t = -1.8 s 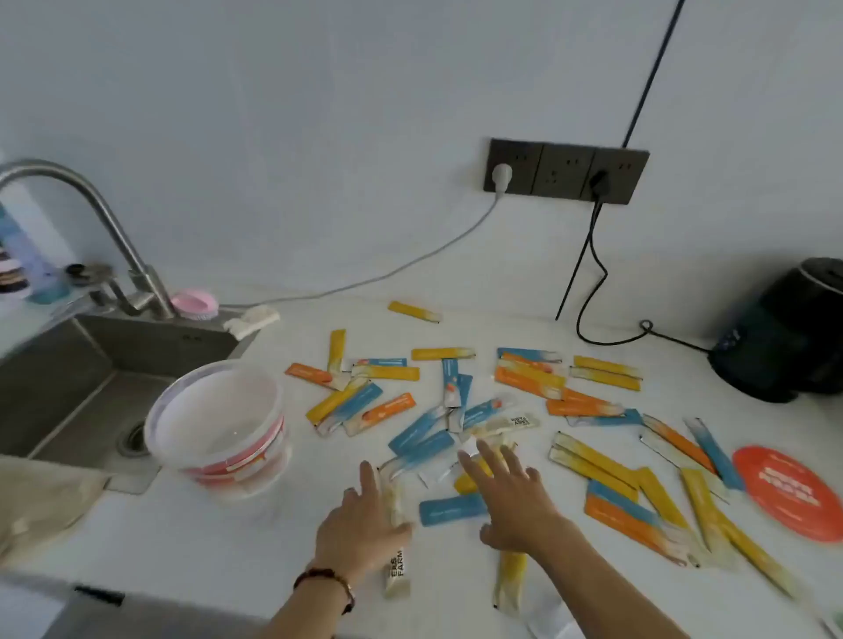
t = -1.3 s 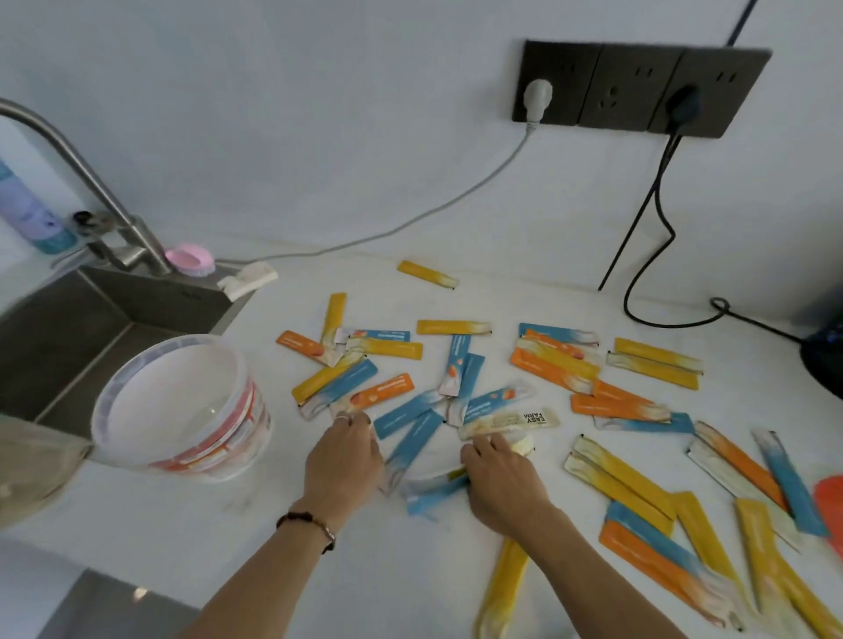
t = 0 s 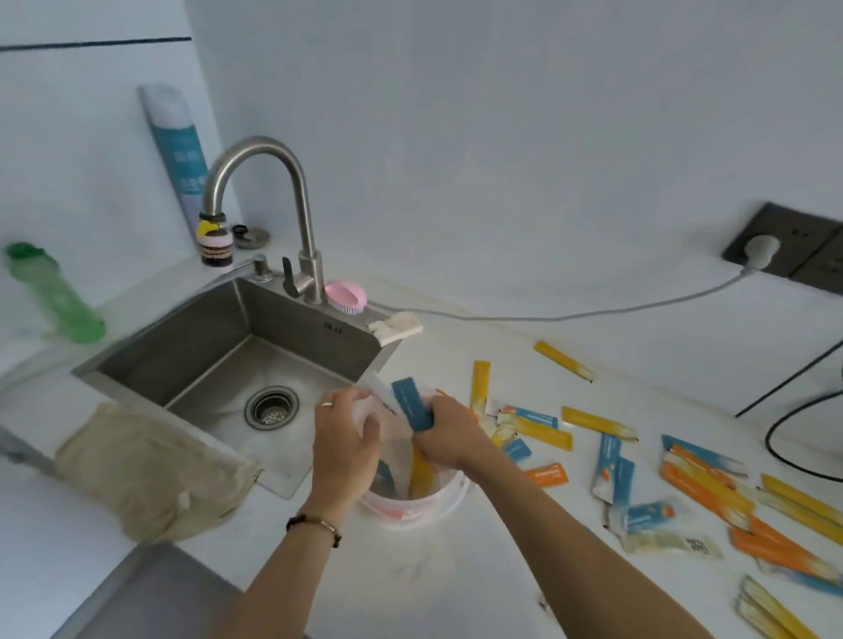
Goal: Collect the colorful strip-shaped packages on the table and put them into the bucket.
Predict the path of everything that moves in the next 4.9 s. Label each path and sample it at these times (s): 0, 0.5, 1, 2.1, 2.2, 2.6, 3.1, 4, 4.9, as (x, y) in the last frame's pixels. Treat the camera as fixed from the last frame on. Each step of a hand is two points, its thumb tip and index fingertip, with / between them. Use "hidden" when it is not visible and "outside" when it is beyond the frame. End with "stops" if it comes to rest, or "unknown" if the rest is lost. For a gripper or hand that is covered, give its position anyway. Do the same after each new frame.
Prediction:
bunch of blue, white and yellow strip packets: (416, 424) (424, 452) (424, 452) (424, 452) (424, 452) hidden hidden hidden hidden
bunch of orange and blue strip packets: (507, 448) (507, 448) (468, 410) (443, 354) (408, 353) (391, 420) hidden hidden hidden
bunch of yellow and orange strip packets: (540, 452) (540, 452) (532, 443) (528, 400) (496, 381) (432, 439) hidden hidden hidden
yellow strip packet: (479, 389) (479, 389) (479, 389) (479, 389) (479, 389) (479, 389) (479, 389) (538, 376) (468, 348)
bunch of blue strip packets: (614, 477) (614, 477) (614, 477) (614, 477) (614, 477) (614, 477) (614, 477) (635, 450) (563, 364)
left hand: (374, 413)/(374, 396) (537, 423)/(545, 408) (499, 441)/(493, 416) (458, 372)/(440, 329) (427, 364)/(426, 339) (375, 396)/(378, 394) (503, 401)/(500, 386) (532, 396)/(528, 370) (495, 339)/(482, 374)
right hand: (409, 432)/(412, 418) (561, 473)/(573, 437) (551, 434)/(543, 427) (531, 404)/(549, 408) (497, 386)/(507, 386) (432, 416)/(417, 386) (577, 442)/(592, 431) (648, 468)/(639, 442) (567, 347)/(551, 349)

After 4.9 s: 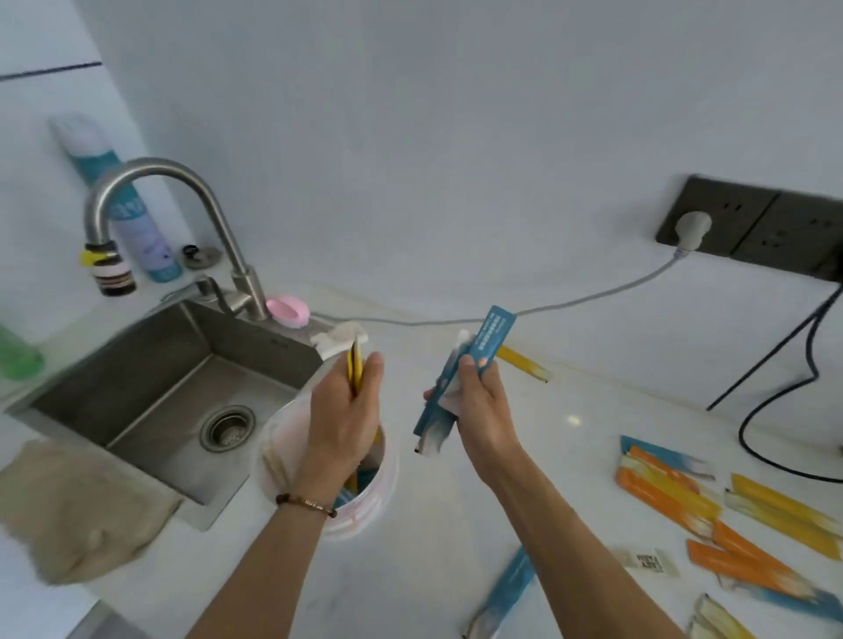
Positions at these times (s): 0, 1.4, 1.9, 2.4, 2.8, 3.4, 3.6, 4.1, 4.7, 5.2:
translucent plastic bucket: (323, 464) (323, 464) (323, 464) (323, 464) (323, 464) (428, 462) stops
yellow strip packet: (523, 364) (523, 364) (503, 410) (529, 545) hidden hidden hidden hidden hidden hidden
blue strip packet: (503, 593) (503, 593) (503, 593) (485, 601) (439, 427) hidden hidden hidden hidden hidden
bunch of yellow and blue strip packets: (668, 472) (644, 455) (639, 452) (629, 530) (529, 453) (441, 469) hidden hidden hidden hidden
white Easy Farm packet: (643, 561) (643, 561) (643, 561) (643, 561) (643, 561) (643, 561) (643, 561) (649, 565) (692, 521) (627, 430)
bunch of yellow and orange strip packets: hidden hidden hidden outside outside outside outside (715, 632) (765, 575) (721, 514)
left hand: (376, 355)/(368, 393) (531, 400)/(550, 375) (529, 406)/(533, 403) (525, 583)/(512, 548) (419, 381)/(415, 382) (402, 430)/(398, 425) (477, 452)/(480, 441) (628, 587)/(629, 551) (674, 521)/(664, 506) (638, 458)/(629, 436)
right hand: (465, 356)/(455, 359) (656, 467)/(637, 436) (636, 453)/(630, 443) (640, 497)/(636, 491) (562, 423)/(551, 418) (456, 464)/(476, 426) (555, 523)/(581, 499) outside/(734, 617) (774, 609)/(744, 578) (734, 479)/(729, 490)

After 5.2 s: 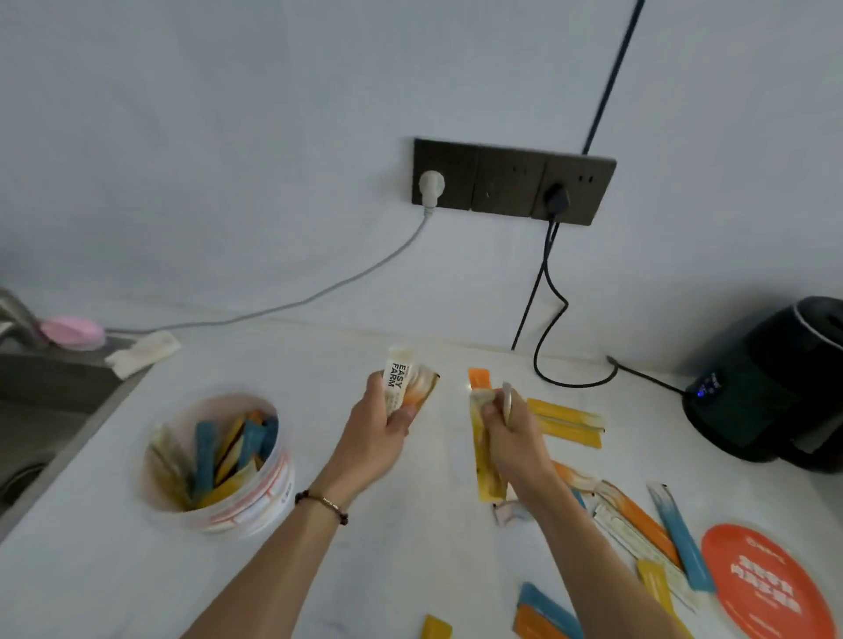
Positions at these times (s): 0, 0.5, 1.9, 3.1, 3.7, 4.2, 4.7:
white Easy Farm packet: (399, 382) (163, 428) hidden hidden hidden hidden hidden
bunch of yellow and orange strip packets: (489, 437) (251, 415) (301, 447) (301, 447) hidden hidden hidden
yellow strip packet: (436, 627) hidden hidden (499, 539) (263, 455) hidden hidden
blue strip packet: (552, 500) (552, 500) (552, 500) (515, 490) (267, 383) (344, 429) hidden
bunch of orange, blue and yellow strip packets: (547, 615) hidden (606, 619) (593, 574) (329, 414) (392, 428) hidden
left hand: (410, 405)/(403, 387) (166, 416)/(172, 432) outside (505, 535)/(492, 547) (256, 422)/(261, 428) (360, 459)/(341, 451) (366, 412)/(370, 392)
right hand: (490, 404)/(484, 415) (262, 386)/(270, 362) outside/(609, 638) (573, 583)/(581, 599) (315, 428)/(324, 421) (366, 464)/(387, 452) (412, 427)/(425, 410)

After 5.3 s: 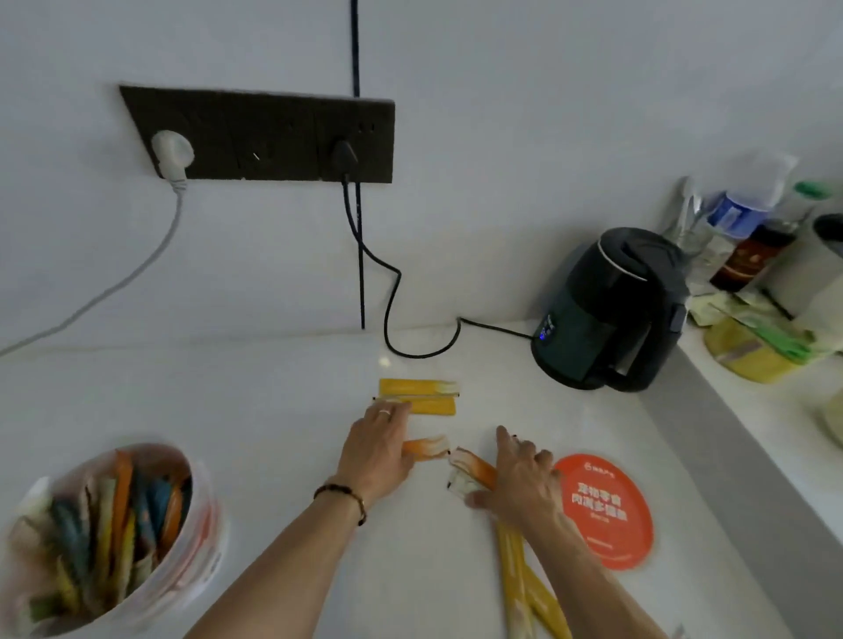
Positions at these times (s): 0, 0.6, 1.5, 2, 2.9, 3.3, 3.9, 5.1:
pair of yellow strip packets: (418, 397) (431, 425) (40, 526) (97, 531) (98, 525) (98, 525) (98, 525) hidden
bunch of white, orange and blue strip packets: (477, 472) (464, 457) (113, 480) (129, 518) hidden hidden hidden hidden
orange strip packet: (421, 449) (409, 487) (410, 483) (410, 483) (410, 483) (472, 482) (376, 484) (212, 488)
pair of yellow strip packets: (524, 586) (524, 586) (524, 586) (524, 586) (524, 586) (511, 553) (468, 525) (245, 473)
left hand: (422, 448)/(407, 401) (431, 437)/(411, 438) (26, 524)/(14, 544) (47, 513)/(10, 455) (477, 565)/(447, 507) (490, 516)/(440, 467) (389, 493)/(372, 470) (176, 475)/(182, 430)
right hand: (468, 492)/(502, 430) (466, 469)/(480, 457) (96, 476)/(122, 478) (115, 484)/(131, 441) (551, 609)/(609, 576) (511, 588)/(540, 541) (455, 498)/(455, 512) (234, 492)/(262, 447)

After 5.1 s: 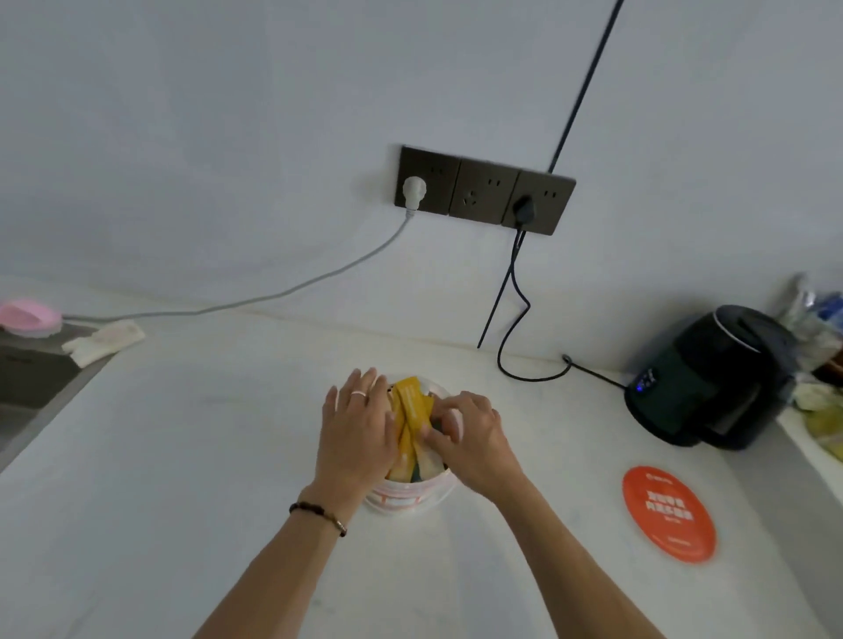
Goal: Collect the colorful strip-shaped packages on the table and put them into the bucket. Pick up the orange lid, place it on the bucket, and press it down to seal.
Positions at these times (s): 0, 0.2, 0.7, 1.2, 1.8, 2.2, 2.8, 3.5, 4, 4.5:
translucent plastic bucket: (408, 451) (408, 451) (408, 451) (408, 451) (408, 451) (408, 451) (416, 481) (427, 494) (461, 517) (450, 506)
round orange lid: (668, 513) (668, 513) (662, 512) (621, 481) (395, 433) (405, 424) (408, 427) (421, 439) (453, 460) (438, 450)
left hand: (386, 408)/(382, 381) (472, 422)/(474, 411) (624, 504)/(616, 479) (611, 467)/(580, 434) (349, 388)/(343, 397) (355, 379)/(348, 397) (344, 377)/(355, 411) (429, 362)/(405, 405) (427, 376)/(419, 404) (383, 390)/(389, 435)
right hand: (423, 431)/(437, 407) (533, 456)/(539, 445) (667, 519)/(712, 487) (670, 451)/(660, 455) (447, 386)/(437, 386) (451, 378)/(442, 382) (464, 382)/(459, 396) (486, 400)/(480, 412) (517, 411)/(513, 430) (471, 383)/(470, 404)

